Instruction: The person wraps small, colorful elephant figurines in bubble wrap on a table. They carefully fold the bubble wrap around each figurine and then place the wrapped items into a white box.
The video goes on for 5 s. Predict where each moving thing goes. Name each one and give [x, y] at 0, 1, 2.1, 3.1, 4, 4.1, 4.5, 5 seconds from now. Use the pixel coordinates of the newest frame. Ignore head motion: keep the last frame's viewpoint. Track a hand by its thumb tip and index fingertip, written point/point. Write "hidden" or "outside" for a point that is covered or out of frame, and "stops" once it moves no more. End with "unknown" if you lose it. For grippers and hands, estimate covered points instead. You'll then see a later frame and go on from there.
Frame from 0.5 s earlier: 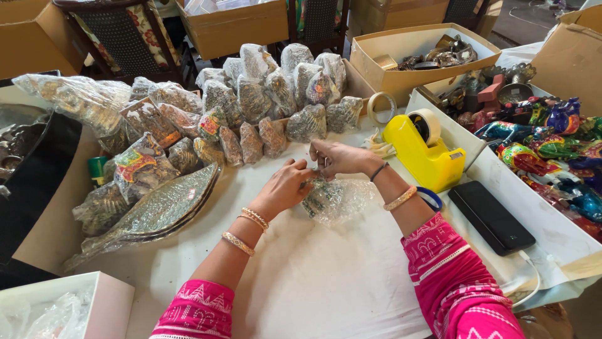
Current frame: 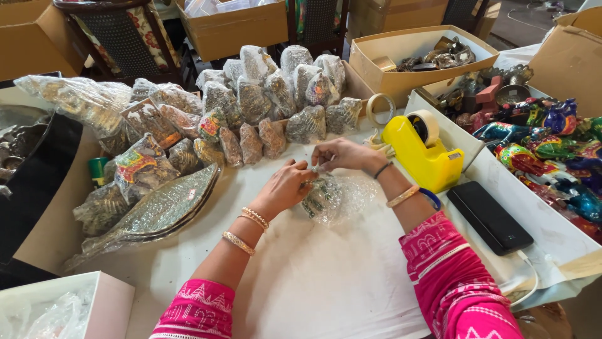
left hand: [308, 186]/[315, 178] [308, 185]/[306, 170] [303, 192]/[300, 183] [297, 194]/[303, 180] [299, 204]/[292, 187] [300, 205]/[293, 186] [288, 191]/[285, 176] [286, 188]/[288, 181]
right hand: [323, 170]/[318, 164] [312, 176]/[310, 165] [310, 179]/[305, 174] [308, 174]/[302, 163] [309, 184]/[311, 178] stops

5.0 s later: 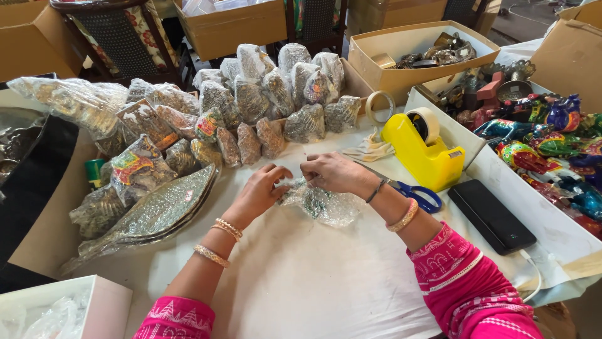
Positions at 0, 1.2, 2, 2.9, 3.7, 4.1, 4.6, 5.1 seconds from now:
left hand: [287, 188]/[288, 181] [291, 193]/[293, 189] [299, 192]/[295, 187] [290, 187]/[293, 183] [300, 189]/[293, 186] [301, 190]/[295, 181] [302, 193]/[295, 180] [301, 195]/[304, 182]
right hand: [311, 183]/[311, 178] [315, 192]/[313, 184] [301, 178]/[305, 173] [302, 179]/[300, 174] [312, 184]/[300, 171] [310, 187]/[300, 178] [311, 190]/[300, 182] [314, 182]/[303, 176]

